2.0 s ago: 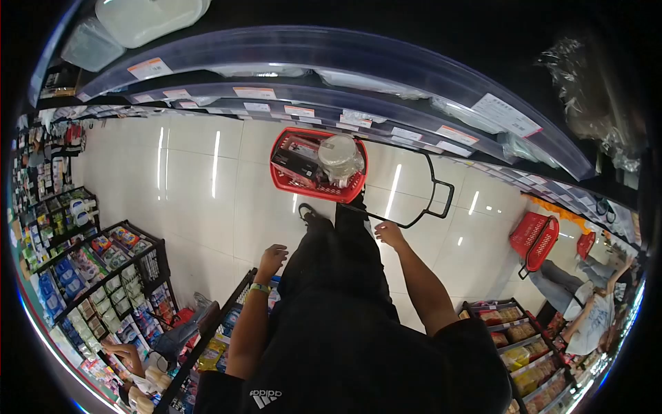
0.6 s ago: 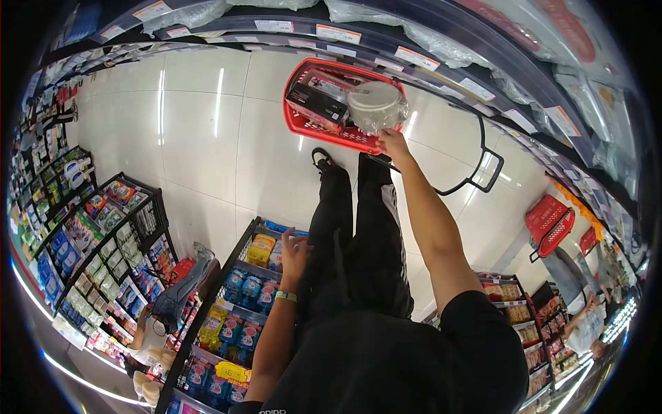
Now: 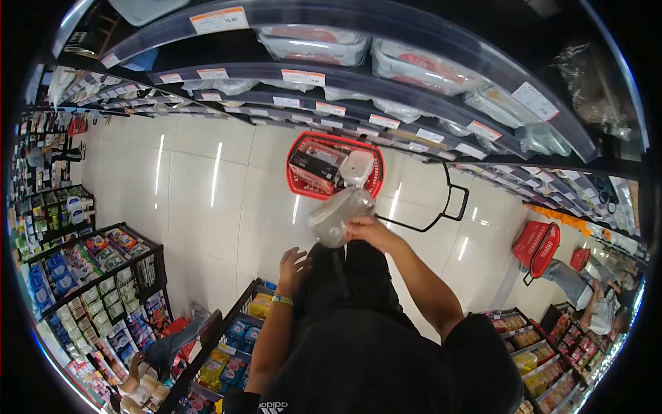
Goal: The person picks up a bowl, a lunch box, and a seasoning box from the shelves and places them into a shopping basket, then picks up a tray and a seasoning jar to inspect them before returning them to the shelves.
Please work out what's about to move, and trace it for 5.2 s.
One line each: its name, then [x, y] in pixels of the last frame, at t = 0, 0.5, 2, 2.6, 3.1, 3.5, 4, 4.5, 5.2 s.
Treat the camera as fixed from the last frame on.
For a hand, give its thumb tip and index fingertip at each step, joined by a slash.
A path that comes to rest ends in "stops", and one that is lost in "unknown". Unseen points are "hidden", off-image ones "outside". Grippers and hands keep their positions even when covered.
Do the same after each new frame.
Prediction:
round beige lidded bowl in plastic wrap: [340, 216] [251, 278] [224, 326] [259, 349] [254, 357] [234, 372] [252, 361] [252, 385] [248, 405]
left hand: [297, 252]/[298, 248] [241, 245]/[258, 240] [169, 291]/[183, 282] [214, 324]/[226, 307] [199, 331]/[212, 318] [180, 335]/[196, 326] [176, 367]/[177, 354] [247, 379]/[254, 364] [243, 412]/[247, 403]
right hand: [348, 227]/[343, 229] [317, 314]/[313, 314] [237, 296]/[226, 282] [275, 305]/[261, 289] [272, 305]/[260, 295] [241, 327]/[228, 315] [259, 330]/[247, 312] [256, 333]/[245, 312] [242, 339]/[233, 318]

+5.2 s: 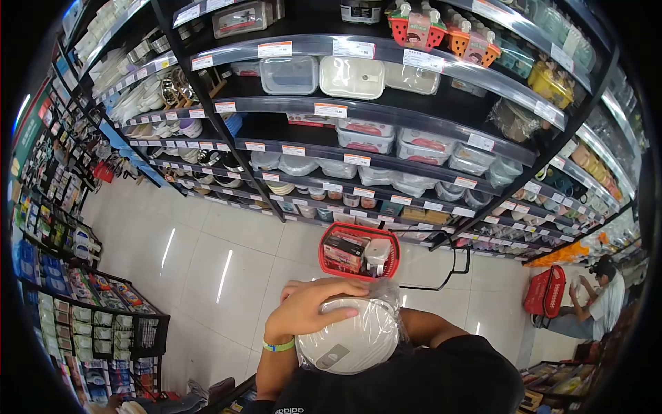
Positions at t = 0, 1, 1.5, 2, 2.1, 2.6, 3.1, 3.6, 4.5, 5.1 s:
round beige lidded bowl in plastic wrap: [350, 331] [367, 286] [416, 248] [421, 229] [425, 222] [467, 151] [484, 129] [486, 137] [494, 114] [478, 113]
left hand: [357, 314]/[365, 293] [350, 255]/[363, 243] [408, 216]/[410, 212] [399, 212]/[400, 208] [399, 208]/[398, 204] [469, 140]/[454, 122] [495, 146]/[479, 115] [502, 146]/[473, 109] [508, 116]/[496, 99] [478, 110]/[466, 93]
right hand: [335, 291]/[323, 283] [359, 282]/[343, 276] [417, 244]/[399, 238] [457, 245]/[439, 227] [472, 226]/[447, 205] [500, 173]/[493, 142] [518, 153]/[516, 136] [519, 162]/[511, 141] [512, 133]/[530, 120] [494, 136]/[507, 121]

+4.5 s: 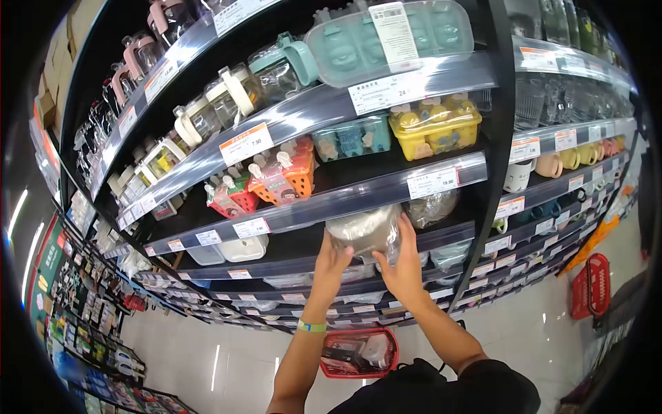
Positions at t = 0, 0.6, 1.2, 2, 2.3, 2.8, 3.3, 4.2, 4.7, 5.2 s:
white rectangular lunch box: [375, 349] [375, 349] [375, 349] [375, 349] [375, 349] [375, 349] [376, 347] [373, 351] [357, 355] [331, 359]
left hand: [350, 247]/[341, 223] [345, 233]/[328, 218] [350, 323]/[351, 313] [348, 400]/[349, 399] [350, 409]/[354, 409] [359, 390]/[362, 389] [365, 378]/[368, 377] [347, 389]/[351, 388] [318, 353]/[322, 347] [301, 359]/[305, 350]
right hand: [379, 253]/[402, 219] [374, 256]/[384, 227] [402, 331]/[400, 323] [397, 356]/[398, 358] [407, 369]/[407, 370] [410, 370]/[412, 372] [375, 351]/[378, 354] [370, 352]/[376, 356] [364, 360]/[370, 351] [339, 358]/[347, 350]

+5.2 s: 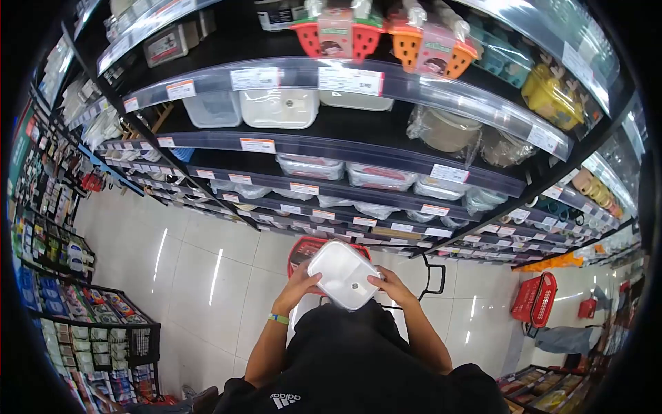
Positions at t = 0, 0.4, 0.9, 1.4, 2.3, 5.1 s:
white rectangular lunch box: [343, 275] [321, 282] [298, 277] [324, 283] [359, 122] [364, 110]
left hand: [320, 274]/[320, 261] [300, 294]/[295, 273] [282, 275]/[275, 257] [307, 300]/[316, 259] [335, 146]/[312, 106] [278, 349]/[280, 350]
right hand: [369, 279]/[368, 268] [345, 277]/[344, 264] [315, 307]/[320, 279] [330, 298]/[343, 260] [380, 155]/[411, 107] [377, 344]/[378, 348]

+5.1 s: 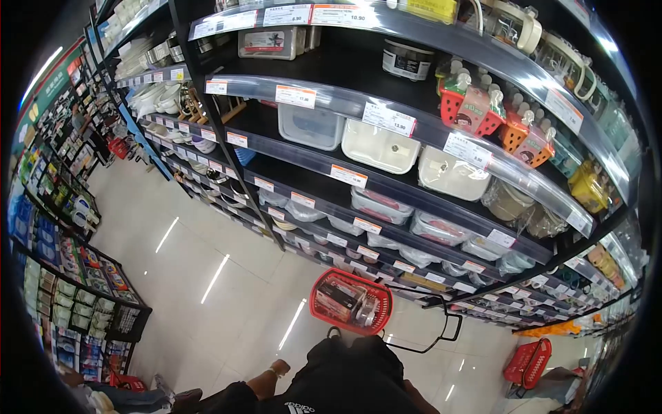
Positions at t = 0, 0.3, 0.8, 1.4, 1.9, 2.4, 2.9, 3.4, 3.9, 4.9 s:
red and black lunch box carton: [337, 297] [337, 297] [337, 297] [337, 297] [337, 297] [335, 296] [340, 299] [327, 309] [263, 294] [202, 272]
left hand: [291, 371]/[292, 372] [302, 356]/[302, 359] [321, 342]/[321, 342] [317, 340]/[318, 339] [305, 362]/[307, 362] [307, 368]/[309, 367] [314, 405]/[314, 404] [307, 398]/[308, 395] [250, 352]/[252, 346] [176, 297]/[183, 291]
right hand: [390, 381]/[389, 385] [391, 363]/[390, 364] [395, 362]/[394, 361] [391, 352]/[391, 354] [391, 342]/[389, 344] [340, 295]/[344, 286] [338, 309]/[346, 295] [323, 307]/[332, 309] [275, 315]/[271, 314] [209, 241]/[207, 237]

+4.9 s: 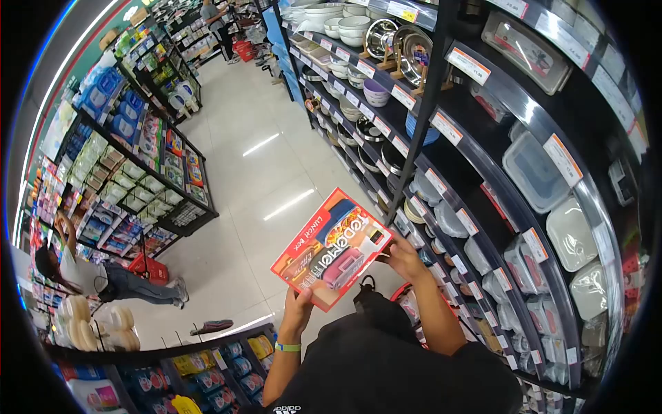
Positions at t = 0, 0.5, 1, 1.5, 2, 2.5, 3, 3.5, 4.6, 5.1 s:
red and black lunch box carton: [332, 248] [372, 211] [377, 179] [360, 200] [381, 181] [440, 197] [474, 212] hidden hidden hidden
left hand: [309, 289]/[311, 273] [333, 236]/[338, 224] [333, 180]/[344, 164] [335, 179]/[360, 164] [353, 154]/[371, 140] [421, 179]/[428, 166] [463, 193]/[466, 184] [474, 187]/[474, 186] [473, 202]/[473, 196] [467, 192]/[467, 187]
right hand: [391, 248]/[378, 231] [406, 203]/[413, 181] [393, 169]/[428, 154] [366, 187]/[403, 178] [383, 211]/[412, 211] [459, 217]/[489, 208] [500, 237]/[517, 231] [504, 242]/[521, 243] [491, 246]/[509, 245] [485, 247]/[502, 242]

